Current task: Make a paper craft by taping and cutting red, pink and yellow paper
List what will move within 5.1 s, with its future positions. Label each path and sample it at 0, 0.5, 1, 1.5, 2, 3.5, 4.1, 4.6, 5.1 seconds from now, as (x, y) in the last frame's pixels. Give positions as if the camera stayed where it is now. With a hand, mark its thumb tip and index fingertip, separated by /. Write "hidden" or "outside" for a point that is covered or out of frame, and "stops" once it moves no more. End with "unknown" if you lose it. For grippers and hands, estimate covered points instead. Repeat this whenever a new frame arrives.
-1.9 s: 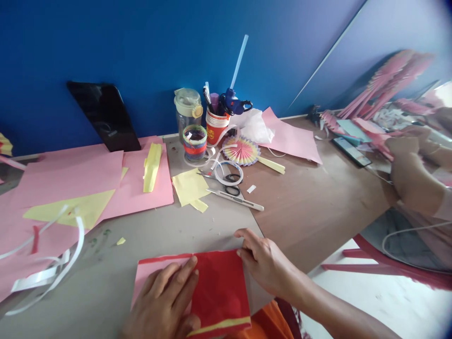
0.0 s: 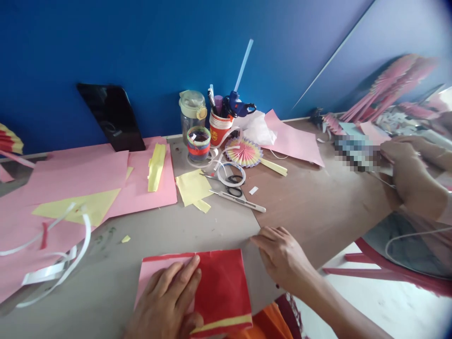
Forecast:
pink paper sheet with red flap and yellow strip: (198, 292) (181, 273) (179, 277) (181, 282) (181, 279) (176, 272) (177, 270) (175, 271) (173, 268)
left hand: (194, 306)/(200, 273) (183, 283)/(180, 247) (156, 267)/(162, 246) (153, 232)/(157, 236) (147, 230)/(153, 251) (128, 229)/(134, 220) (150, 234)/(152, 225) (150, 236)/(151, 220) (172, 243)/(181, 236)
right hand: (259, 246)/(247, 249) (210, 238)/(202, 243) (236, 253)/(204, 245) (187, 236)/(172, 240) (176, 227)/(166, 231) (215, 265)/(194, 247) (214, 274)/(196, 250) (207, 258)/(199, 250) (210, 258)/(199, 253)

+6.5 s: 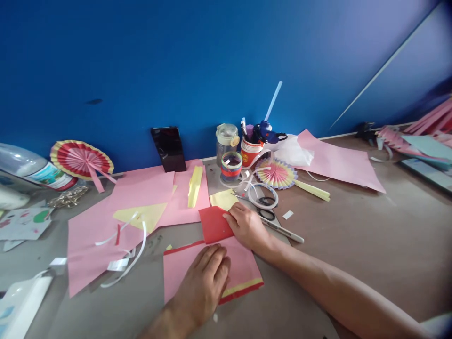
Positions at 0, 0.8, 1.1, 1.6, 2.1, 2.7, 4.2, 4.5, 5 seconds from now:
pink paper sheet with red flap and yellow strip: (212, 264) (213, 264) (214, 266) (214, 257) (213, 247) (212, 236) stops
right hand: (227, 213)/(231, 222) (227, 213)/(229, 219) (226, 213)/(228, 219) (214, 196)/(206, 199) (178, 164)/(183, 150) (180, 166)/(181, 149) (183, 167)/(172, 160) (181, 168)/(171, 161) (178, 170)/(172, 164)

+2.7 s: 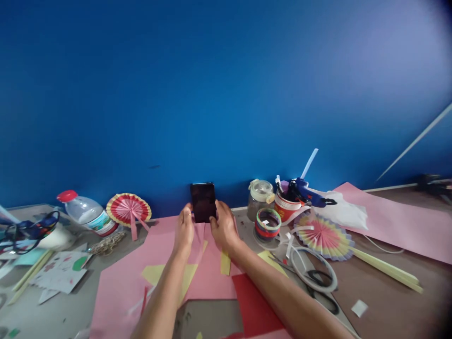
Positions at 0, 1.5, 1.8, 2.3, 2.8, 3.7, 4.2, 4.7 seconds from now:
right hand: (213, 217)/(214, 200) (216, 220)/(206, 212) (215, 220)/(205, 212) (211, 222)/(205, 215) (211, 227)/(205, 221) (207, 228)/(206, 223) (202, 224)/(199, 209) (211, 224)/(210, 218)

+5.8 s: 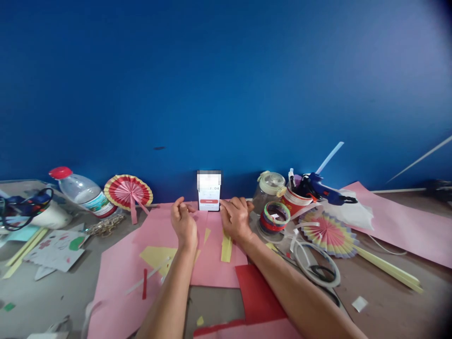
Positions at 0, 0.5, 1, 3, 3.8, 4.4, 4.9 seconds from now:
pink paper sheet with red flap and yellow strip: (254, 318) (254, 318) (254, 318) (254, 318) outside outside outside
left hand: (184, 202)/(184, 199) (167, 199)/(188, 200) (266, 316)/(260, 285) unknown
right hand: (223, 206)/(219, 202) (227, 200)/(220, 200) (284, 199)/(254, 203) (291, 292)/(278, 281) outside/(363, 334) outside outside

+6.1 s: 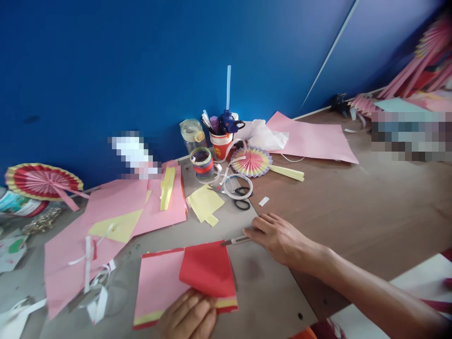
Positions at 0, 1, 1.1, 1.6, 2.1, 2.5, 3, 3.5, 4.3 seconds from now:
pink paper sheet with red flap and yellow strip: (185, 282) (191, 269) (191, 269) (192, 270) (190, 272) (190, 275) stops
slim silver craft knife: (239, 240) (241, 236) (240, 235) (240, 237) (239, 240) (237, 242) (241, 245) (235, 245) (234, 251)
left hand: (206, 321)/(217, 316) (191, 270)/(214, 256) (197, 269)/(214, 253) (208, 280)/(215, 250) stops
right hand: (260, 238)/(245, 234) (257, 238)/(250, 238) (257, 238)/(249, 237) (257, 239)/(250, 239) (257, 243)/(248, 241) (258, 243)/(250, 243) (262, 248)/(249, 245) (258, 248)/(248, 248) (259, 253)/(245, 254)

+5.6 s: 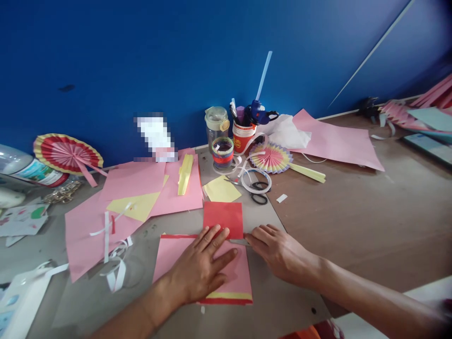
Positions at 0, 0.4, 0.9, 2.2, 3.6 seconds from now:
pink paper sheet with red flap and yellow strip: (206, 262) (208, 263) (203, 269) (217, 268) (208, 282)
left hand: (225, 274)/(240, 251) (227, 279)/(242, 253) (206, 279)/(220, 251) (230, 290)/(236, 253) (203, 254)/(221, 248)

